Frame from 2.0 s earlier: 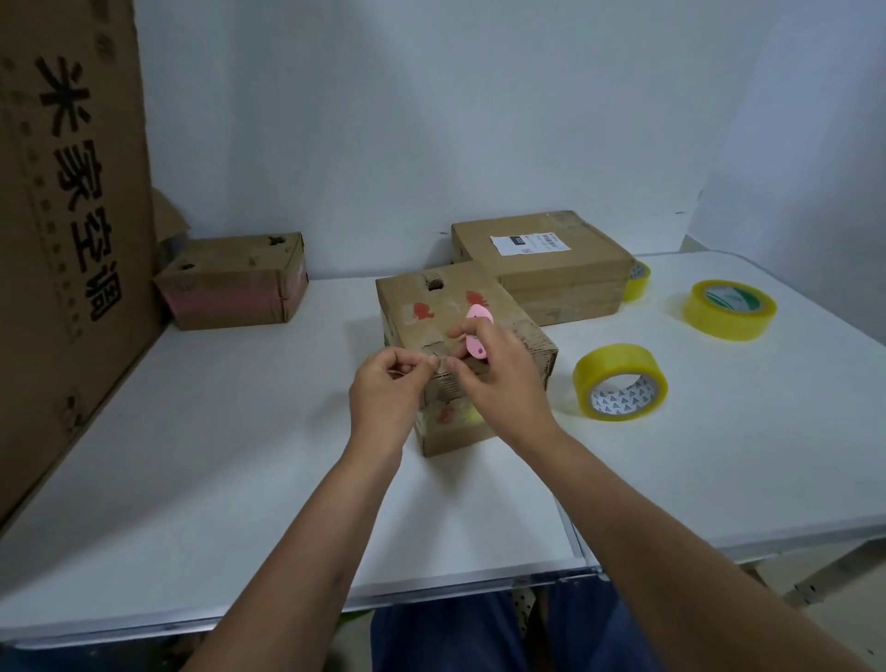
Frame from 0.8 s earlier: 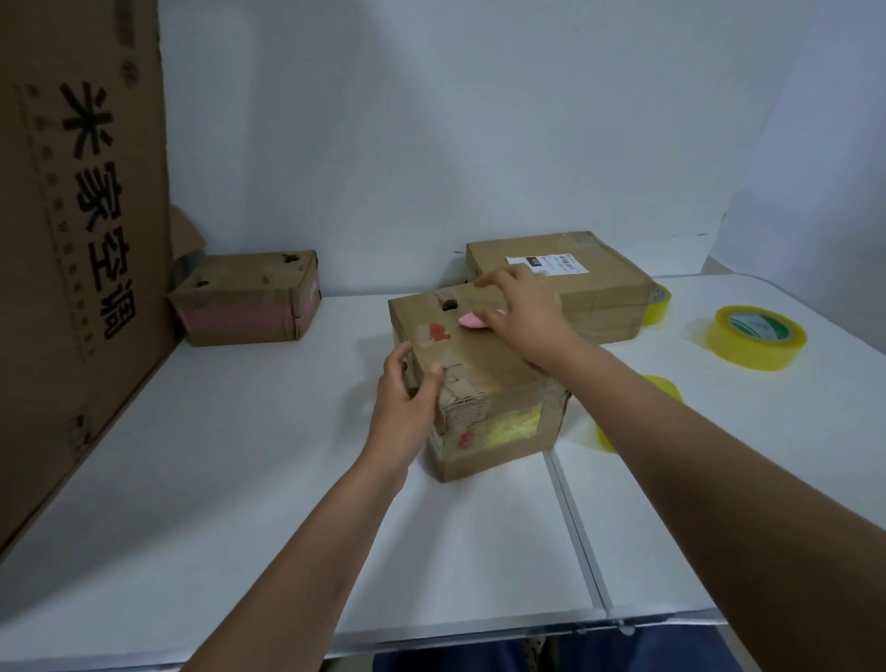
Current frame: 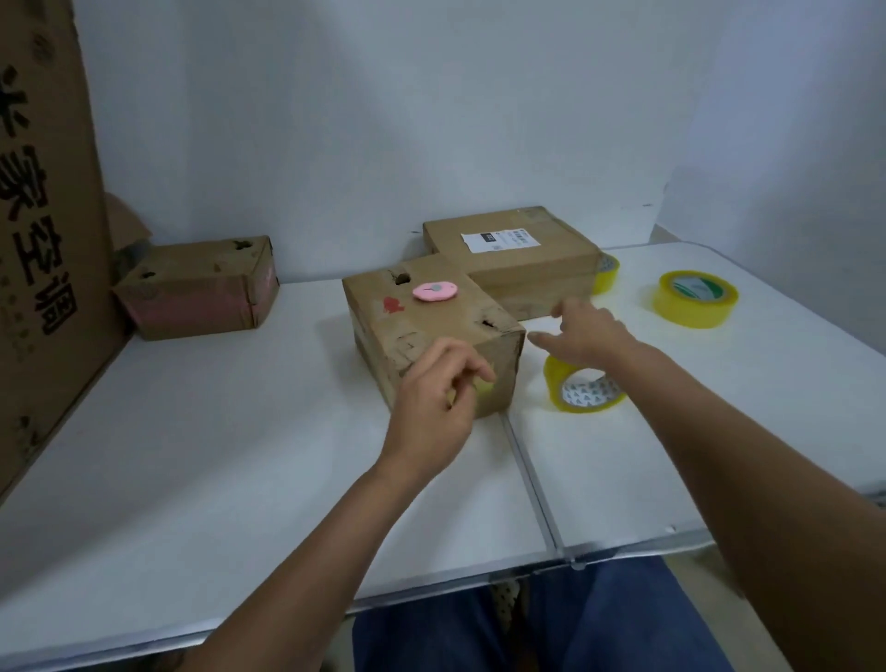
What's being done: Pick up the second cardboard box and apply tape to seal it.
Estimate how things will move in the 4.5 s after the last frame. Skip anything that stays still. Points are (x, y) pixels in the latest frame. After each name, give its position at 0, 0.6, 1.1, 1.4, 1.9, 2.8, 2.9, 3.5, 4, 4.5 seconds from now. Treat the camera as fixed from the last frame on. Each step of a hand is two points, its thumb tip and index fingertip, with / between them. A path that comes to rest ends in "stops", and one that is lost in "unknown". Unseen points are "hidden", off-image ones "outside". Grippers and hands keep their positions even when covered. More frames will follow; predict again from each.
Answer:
yellow tape roll with white patterned core: (586, 381) (577, 403) (557, 478) (531, 506) (463, 443) (451, 429) (451, 427) (445, 419) (442, 428) (445, 430)
left hand: (464, 376)/(488, 378) (529, 394)/(573, 424) (519, 413)/(528, 418) (502, 422)/(507, 425) (431, 356)/(436, 363) (398, 316)/(403, 313) (396, 316)/(399, 311) (388, 312)/(393, 310) (394, 323)/(360, 283) (405, 317)/(415, 314)
right hand: (532, 333)/(558, 319) (541, 352)/(566, 359) (516, 412)/(523, 428) (499, 446)/(489, 442) (442, 396)/(428, 417) (423, 374)/(417, 401) (422, 368)/(418, 398) (415, 356)/(420, 395) (415, 362)/(414, 395) (414, 364)/(413, 395)

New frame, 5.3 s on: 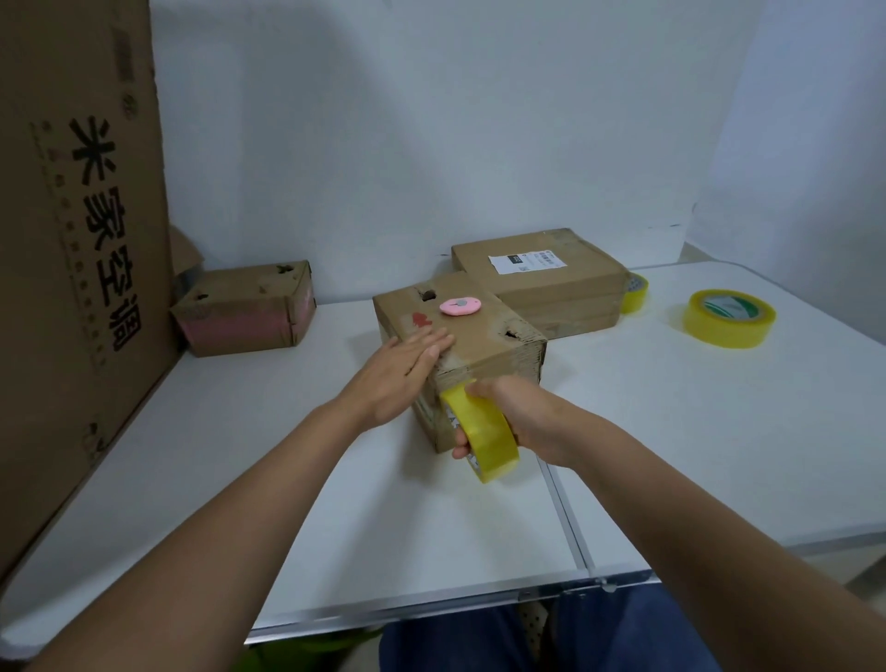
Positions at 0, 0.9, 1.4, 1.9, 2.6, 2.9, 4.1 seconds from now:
small cardboard box with red marks: (460, 353) (458, 355) (468, 358) (488, 373) (501, 367) stops
pink oval mini cutter: (460, 305) (460, 305) (469, 313) (497, 310) (498, 315) (484, 329) (469, 335)
yellow tape roll with white patterned core: (479, 431) (474, 454) (474, 454) (474, 454) (474, 454) (474, 454) (439, 492)
left hand: (433, 347)/(452, 334) (462, 380)/(453, 333) (462, 388)/(460, 338) (467, 409)/(474, 356) (470, 390)/(483, 341) (461, 367)/(456, 304) (462, 434)/(464, 466)
right hand: (467, 391)/(453, 415) (483, 351)/(494, 386) (465, 311)/(475, 305) (492, 309)/(495, 298) (502, 318)/(494, 311) (496, 337)/(473, 326) (456, 377)/(458, 353)

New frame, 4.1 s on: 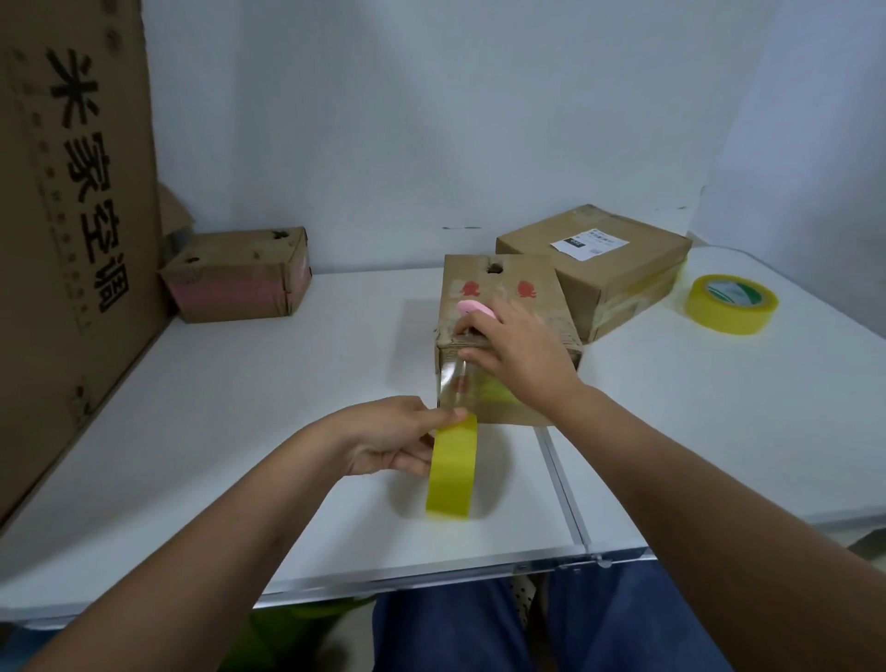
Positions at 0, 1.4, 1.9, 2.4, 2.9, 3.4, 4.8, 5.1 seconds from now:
small cardboard box with red marks: (505, 337) (508, 339) (506, 338) (506, 338) (509, 335) (510, 334) (525, 341) (525, 341)
pink oval mini cutter: (476, 309) (470, 386) (489, 364) (491, 311) (504, 307) stops
yellow tape roll with white patterned core: (451, 466) (449, 484) (447, 478) (449, 474) (448, 486) (373, 377) (562, 285) (704, 334)
left hand: (466, 409)/(466, 441) (465, 414)/(457, 416) (461, 415)/(449, 419) (461, 411)/(456, 419) (458, 422)/(446, 428) (333, 391)/(343, 394) (487, 215)/(485, 226) (575, 278)/(565, 309)
right hand: (461, 352)/(464, 328) (455, 386)/(469, 386) (488, 360)/(492, 373) (491, 288)/(487, 274) (464, 357)/(457, 330) (464, 377)/(459, 333) (503, 229)/(505, 240) (606, 281)/(618, 286)

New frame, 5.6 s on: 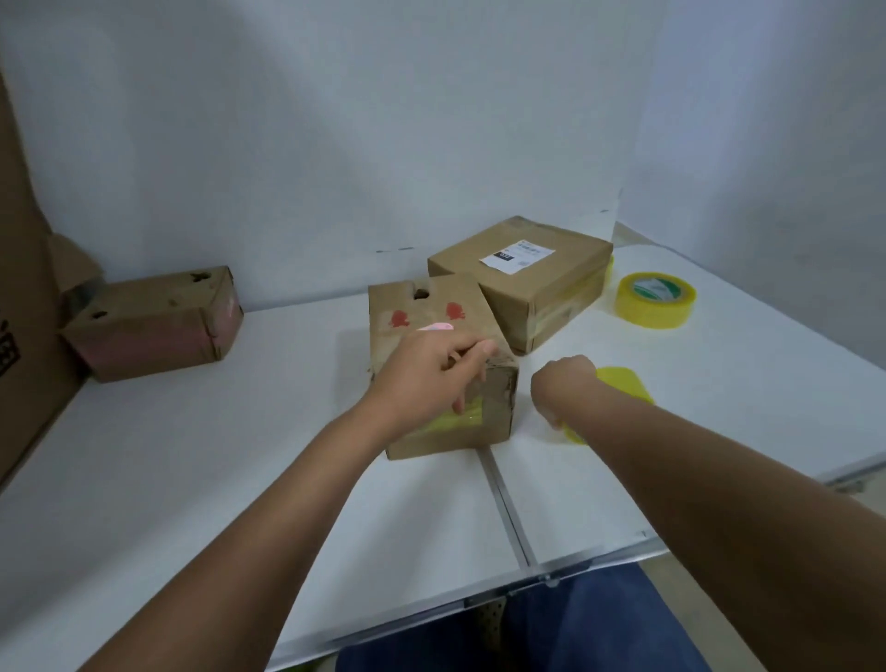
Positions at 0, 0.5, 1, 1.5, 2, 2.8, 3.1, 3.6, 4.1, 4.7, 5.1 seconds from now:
small cardboard box with red marks: (440, 363) (440, 363) (440, 363) (435, 361) (433, 361) (399, 389) (400, 384) (414, 371) (418, 365) stops
pink oval mini cutter: (436, 328) (436, 328) (436, 328) (436, 328) (436, 328) (424, 325) (418, 332) (431, 321) stops
yellow tape roll with white patterned core: (609, 399) (600, 398) (582, 407) stops
left hand: (487, 341)/(491, 369) (433, 324)/(453, 335) (375, 371)/(399, 372) (382, 422)/(404, 424) (373, 390)/(392, 354) (330, 388)/(348, 351) (387, 425)/(359, 350) (376, 405)/(354, 325) (370, 405)/(363, 356) (373, 392)/(370, 355) (381, 390)/(375, 346)
right hand: (553, 406)/(548, 397) (535, 404)/(537, 392) (485, 304)/(472, 290) (408, 354)/(388, 352) (461, 322)/(442, 299) (428, 333)/(425, 313) (420, 348)/(415, 323) (362, 363)/(378, 374) (377, 357)/(388, 371) (380, 357)/(391, 367) (441, 322)/(441, 342)

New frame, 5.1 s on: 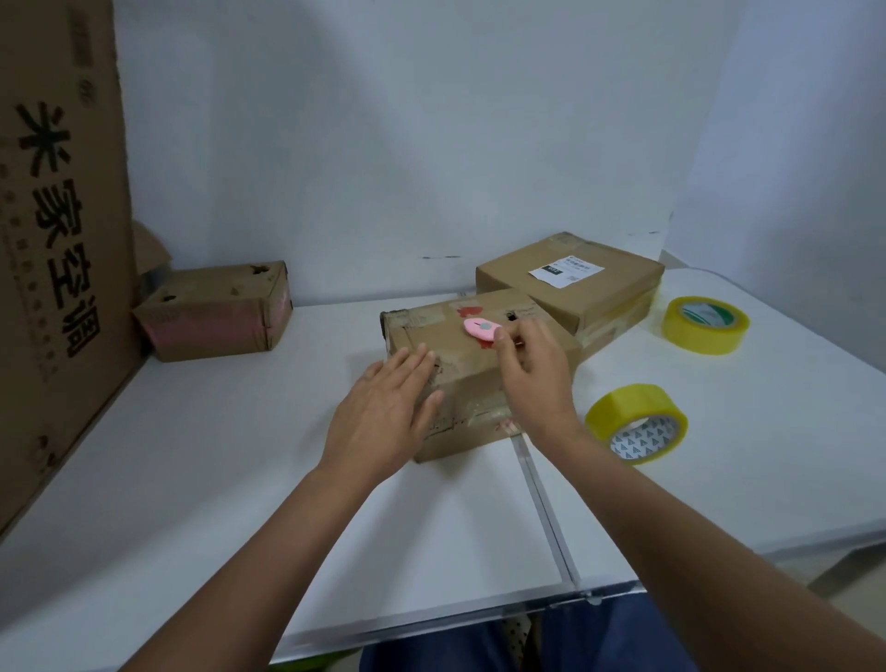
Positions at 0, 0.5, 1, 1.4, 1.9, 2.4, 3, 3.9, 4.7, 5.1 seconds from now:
yellow tape roll with white patterned core: (635, 424) (635, 424) (609, 450) (536, 470) (495, 515) (477, 486) (468, 489) (479, 473) (477, 496) (467, 479)
left hand: (436, 389)/(430, 347) (433, 390)/(449, 374) (554, 460)/(603, 515) (501, 455)/(514, 459) (438, 465)/(459, 460) (439, 470)/(463, 438) (433, 464)/(450, 423) (466, 469)/(469, 446) (445, 437)/(444, 445) (419, 398)/(415, 405)
right hand: (499, 328)/(498, 348) (576, 382)/(591, 367) (574, 388)/(596, 394) (518, 402)/(520, 419) (464, 458)/(463, 462) (493, 470)/(470, 463) (470, 467)/(456, 460) (481, 461)/(466, 451) (453, 461)/(441, 474) (451, 455)/(440, 475)

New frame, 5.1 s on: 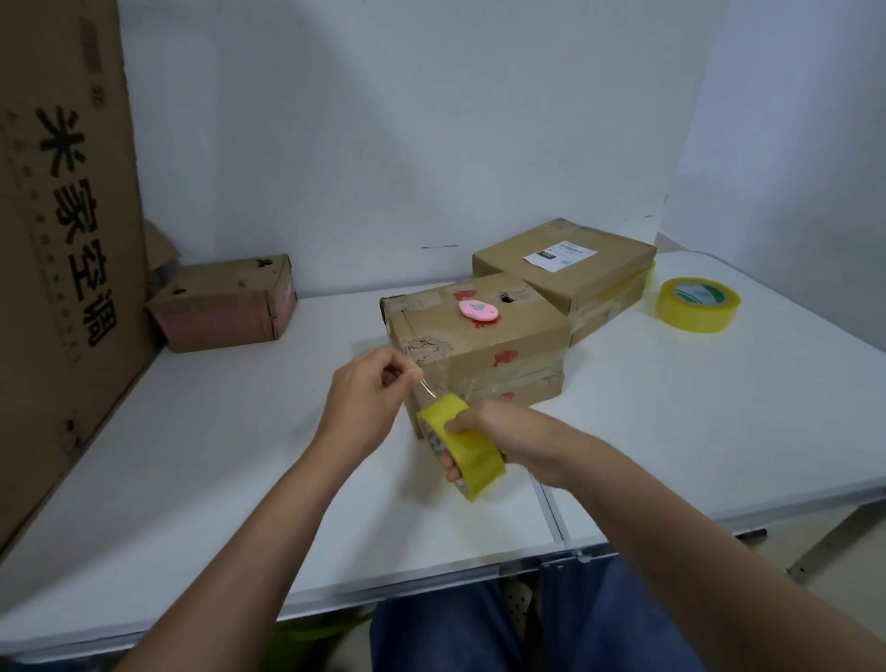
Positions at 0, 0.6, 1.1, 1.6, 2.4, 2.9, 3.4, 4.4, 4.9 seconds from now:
yellow tape roll with white patterned core: (461, 445) (474, 449) (461, 428) (455, 427) (455, 427) (454, 429) (459, 439) (451, 440) (451, 440)
left hand: (416, 373)/(412, 379) (395, 302)/(394, 310) (414, 300)/(403, 306) (411, 313)/(399, 319) (395, 298)/(398, 299) (419, 328)/(423, 321) (422, 349)/(437, 331) (435, 369)/(439, 327) (432, 369)/(440, 328)
right hand: (446, 423)/(436, 442) (442, 396)/(440, 428) (445, 378)/(428, 411) (442, 374)/(426, 408) (442, 373)/(426, 406) (441, 373)/(426, 408) (436, 397)/(428, 413) (465, 311)/(466, 310) (467, 300)/(466, 291)

